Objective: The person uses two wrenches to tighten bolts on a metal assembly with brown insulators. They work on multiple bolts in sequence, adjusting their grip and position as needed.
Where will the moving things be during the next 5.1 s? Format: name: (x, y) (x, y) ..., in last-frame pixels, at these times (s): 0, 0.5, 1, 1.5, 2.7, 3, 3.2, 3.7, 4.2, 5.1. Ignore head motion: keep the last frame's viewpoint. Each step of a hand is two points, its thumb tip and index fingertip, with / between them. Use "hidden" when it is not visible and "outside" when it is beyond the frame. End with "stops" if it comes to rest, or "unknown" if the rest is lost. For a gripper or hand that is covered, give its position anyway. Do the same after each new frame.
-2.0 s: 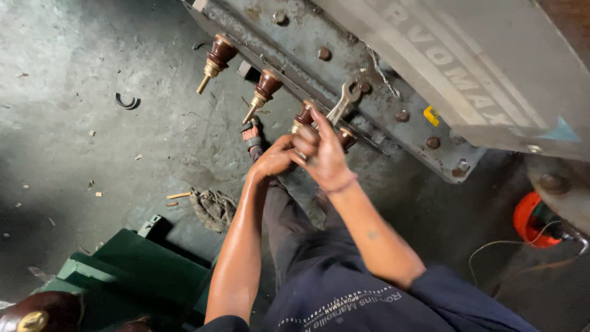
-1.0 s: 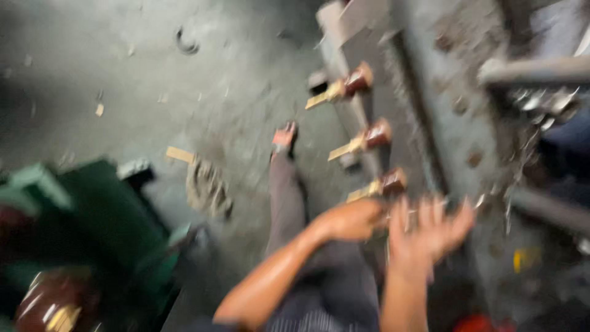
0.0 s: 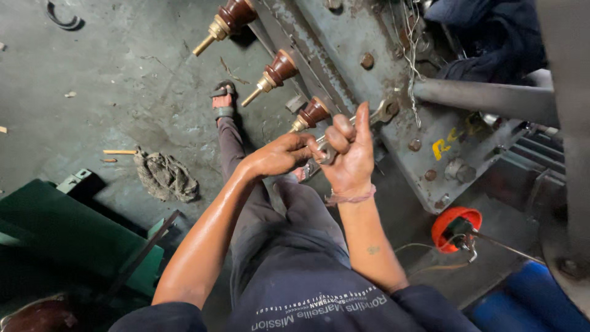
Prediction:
silver open-ended wrench: (355, 131) (377, 154) (396, 148) (415, 161) (399, 160) (395, 144) (377, 136) (375, 138) (380, 140) (410, 153)
silver ring spanner: (324, 137) (330, 139) (337, 140) (342, 153) (375, 173) (402, 185) (398, 162) (352, 138) (322, 125) (328, 137)
left hand: (312, 156)/(316, 158) (320, 153)/(324, 157) (330, 153)/(320, 167) (334, 173)/(338, 178) (349, 199)/(361, 190) (373, 219)/(375, 213) (371, 216)/(372, 210) (335, 170)/(342, 161) (319, 141)/(330, 135) (313, 159)/(322, 167)
right hand: (367, 105)/(349, 135) (389, 139)/(377, 162) (404, 144)/(397, 166) (429, 189)/(414, 183) (354, 177)/(351, 184) (347, 170)/(346, 174) (336, 166)/(371, 137) (394, 126)/(371, 158) (399, 132)/(371, 160) (419, 175)/(394, 174)

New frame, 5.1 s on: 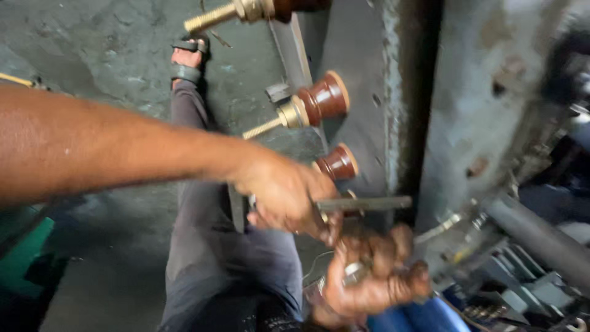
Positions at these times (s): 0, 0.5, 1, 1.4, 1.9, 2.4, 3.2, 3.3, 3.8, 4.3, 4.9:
silver open-ended wrench: (420, 239) hidden hidden hidden (437, 248) (407, 202) (315, 228) (312, 235) (330, 216) (330, 214) (318, 229)
silver ring spanner: (343, 204) (347, 246) (363, 252) (367, 249) (374, 235) (368, 194) (341, 220) (336, 221) (338, 209) (332, 202) (326, 218)
left hand: (318, 230)/(323, 240) (315, 253)/(322, 258) (325, 267)/(343, 267) (333, 268)/(351, 260) (333, 263)/(346, 250) (330, 228)/(332, 223) (328, 243)/(316, 230) (323, 240)/(305, 234) (330, 222)/(320, 216) (350, 213)/(349, 191) (374, 180)/(366, 182)
right hand: (424, 271)/(393, 254) (420, 281)/(393, 270) unknown

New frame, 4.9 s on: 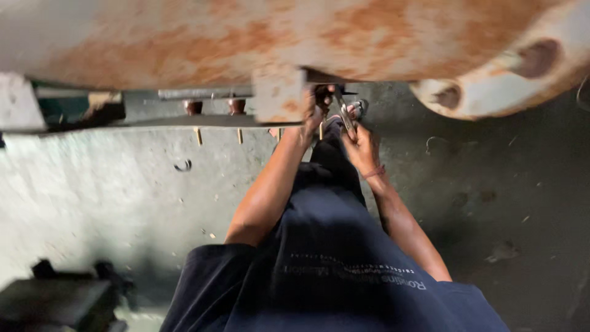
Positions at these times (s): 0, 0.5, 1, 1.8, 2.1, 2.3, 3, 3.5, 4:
silver open-ended wrench: (348, 120) (328, 122) (339, 115) (367, 101) (360, 110) (350, 123) (342, 125) (359, 98) (378, 66)
silver ring spanner: (342, 111) (325, 111) (336, 103) (354, 93) (350, 103) (332, 116) (335, 118) (338, 119) (343, 118)
left hand: (319, 69)/(323, 73) (310, 70)/(314, 80) (310, 68)/(308, 79) (309, 68)/(316, 71) (308, 70)/(317, 79) (307, 69)/(317, 77) (312, 74)/(317, 77) (332, 104)/(318, 92) (320, 76)/(321, 69)
right hand: (342, 129)/(349, 130) (324, 124)/(333, 131) (334, 119)/(344, 129) (356, 91)/(374, 75) (348, 111)/(361, 127) (329, 115)/(339, 130) (326, 111)/(338, 132) (352, 122)/(353, 125) (364, 69)/(371, 81)

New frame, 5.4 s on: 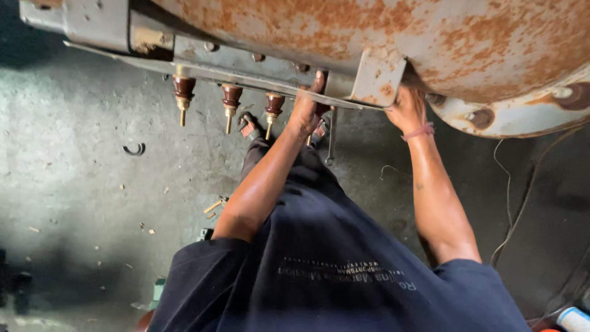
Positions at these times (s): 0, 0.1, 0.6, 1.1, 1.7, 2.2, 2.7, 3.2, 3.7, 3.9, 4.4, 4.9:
silver ring spanner: (332, 129) (332, 129) (330, 143) (332, 136) (332, 135) (323, 139) stops
left hand: (321, 65)/(334, 78) (318, 66)/(327, 78) (309, 75)/(333, 79) (310, 74)/(332, 79) (321, 72)/(332, 76) (315, 67)/(331, 86) (317, 70)/(331, 83) (319, 72)/(332, 85) (322, 73)/(340, 79) (322, 73)/(335, 84) (322, 81)/(329, 91) (320, 77)/(331, 80)
right hand: (374, 92)/(383, 86) (369, 91)/(377, 87) (330, 109)/(335, 96) (331, 82)/(351, 62) (369, 101)/(377, 86) (330, 85)/(321, 83) (366, 90)/(376, 88) (373, 66)/(386, 57) (377, 80)/(393, 65) (377, 76)/(394, 58) (314, 73)/(299, 77) (368, 94)/(365, 90)

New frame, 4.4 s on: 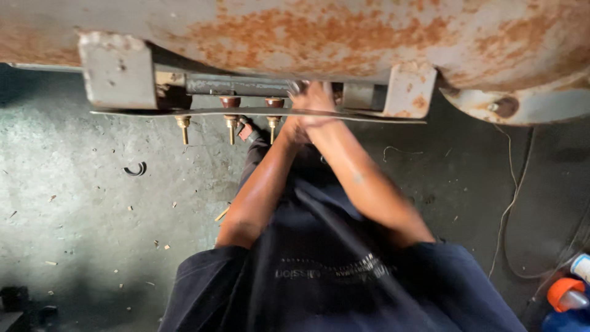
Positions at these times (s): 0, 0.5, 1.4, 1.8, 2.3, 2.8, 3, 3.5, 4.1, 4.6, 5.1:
silver open-ended wrench: hidden hidden (309, 134) (318, 125) (328, 114) stops
silver ring spanner: (329, 130) (328, 132) (331, 115) (329, 130) (327, 132) (329, 131) (329, 130) (327, 136) (330, 131) (326, 134) (327, 129)
left hand: (317, 77)/(325, 85) (315, 72)/(326, 73) (317, 81)/(329, 82) (314, 69)/(327, 73) (314, 69)/(327, 76) (317, 69)/(332, 75) (317, 71)/(328, 80) (313, 75)/(327, 79) (315, 71)/(325, 84) (318, 78)/(334, 80) (308, 67)/(330, 79)
right hand: (311, 70)/(296, 76) (366, 84)/(363, 79) (304, 105)/(297, 105) (368, 82)/(373, 77) (328, 69)/(319, 79) (355, 91)/(360, 82) (366, 83)/(375, 74) (328, 94)/(323, 111) (359, 68)/(371, 53) (325, 108)/(321, 114) (369, 69)/(369, 63)

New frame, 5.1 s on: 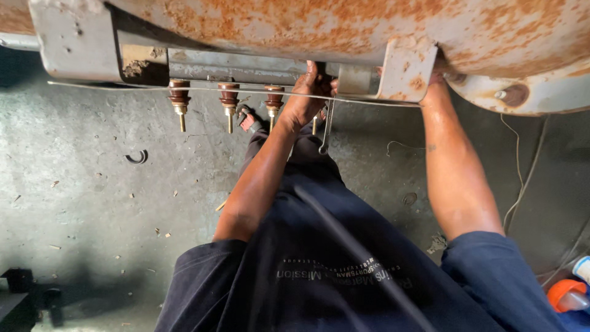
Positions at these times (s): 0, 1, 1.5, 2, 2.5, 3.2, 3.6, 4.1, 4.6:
silver open-ended wrench: (329, 104) (333, 103) (339, 91) (336, 87) (335, 80) (352, 65) (314, 53) (335, 81) (352, 69)
silver ring spanner: (328, 119) (288, 98) (301, 95) (298, 89) (290, 87) (302, 83) (299, 87) (295, 91) (299, 84)
left hand: (310, 53)/(333, 67) (287, 100)/(272, 103) (298, 103)/(287, 112) (296, 100)/(285, 113) (287, 92)/(276, 114) (304, 90)/(291, 102) (292, 95)/(287, 104) (297, 96)/(285, 112) (303, 97)/(292, 109)
right hand: (374, 57)/(374, 51) (334, 78)/(329, 96) (322, 72)/(329, 89) (333, 73)/(334, 99) (340, 63)/(346, 91) (364, 45)/(365, 76) (306, 20)/(314, 51) (324, 69)/(340, 95) (360, 63)/(365, 79)

